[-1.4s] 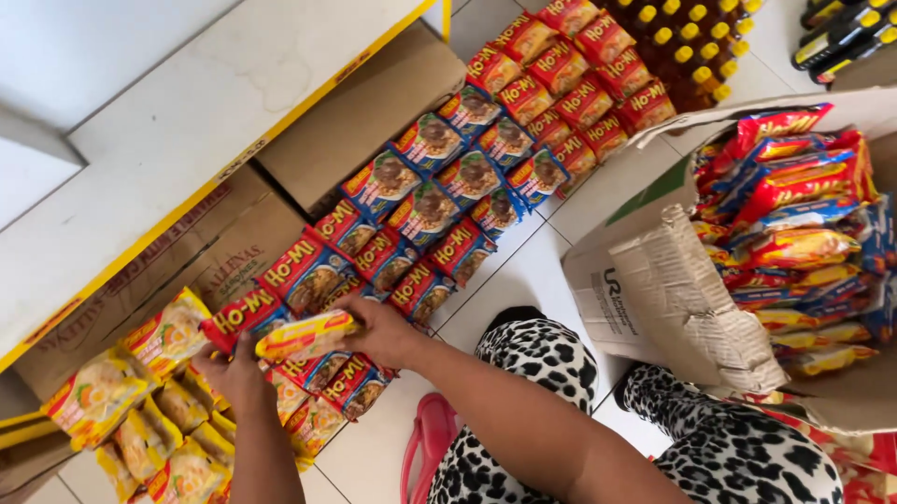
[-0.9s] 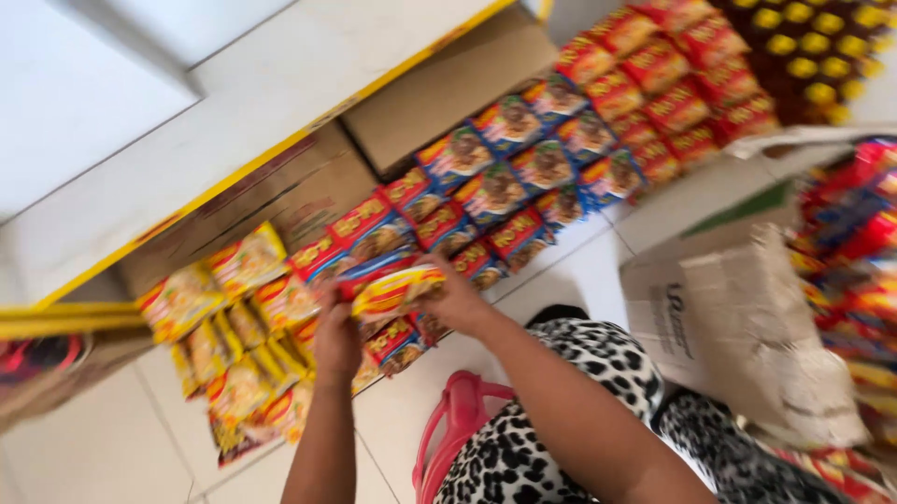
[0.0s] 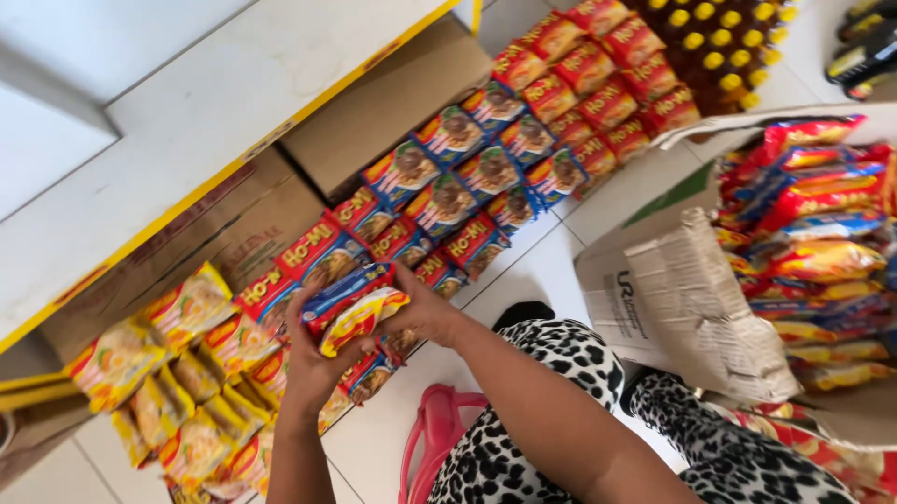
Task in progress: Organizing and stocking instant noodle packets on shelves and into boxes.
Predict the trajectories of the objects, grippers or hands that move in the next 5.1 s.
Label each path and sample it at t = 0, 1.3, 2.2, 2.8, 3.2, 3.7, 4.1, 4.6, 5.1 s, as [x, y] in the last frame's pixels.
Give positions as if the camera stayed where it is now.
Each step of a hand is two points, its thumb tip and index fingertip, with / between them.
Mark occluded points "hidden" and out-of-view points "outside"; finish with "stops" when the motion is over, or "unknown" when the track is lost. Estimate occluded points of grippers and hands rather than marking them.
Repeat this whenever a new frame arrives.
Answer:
bunch of yellow, red and blue noodle packets: [356, 309] [531, 137] [546, 133] [625, 184] [711, 255] [883, 386] [834, 376] [822, 361] [818, 354]
left hand: [370, 338]/[319, 285] [549, 143]/[510, 131] [548, 131]/[506, 96] [621, 227]/[596, 147] [691, 281]/[686, 202] [875, 432]/[840, 309] [807, 416]/[820, 323] [782, 395]/[788, 314] [779, 392]/[798, 309]
right hand: [371, 333]/[375, 262] [605, 191]/[619, 196] [595, 134]/[612, 128] [676, 205]/[643, 170] [871, 308]/[806, 240] [862, 440]/outside [827, 419]/[882, 369] [818, 406]/[883, 362] [805, 405]/[856, 366]

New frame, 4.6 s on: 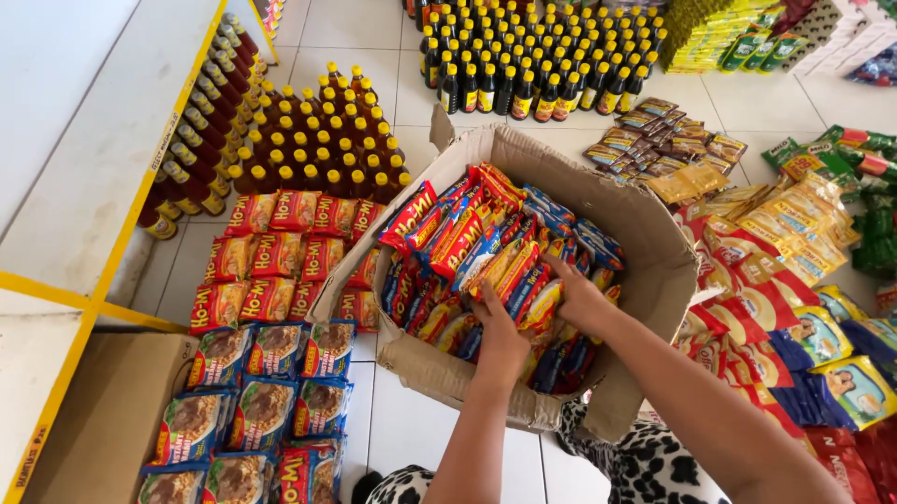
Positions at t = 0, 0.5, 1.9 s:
right hand: [553, 311]/[543, 253] [554, 312]/[546, 261] [563, 296]/[564, 263]

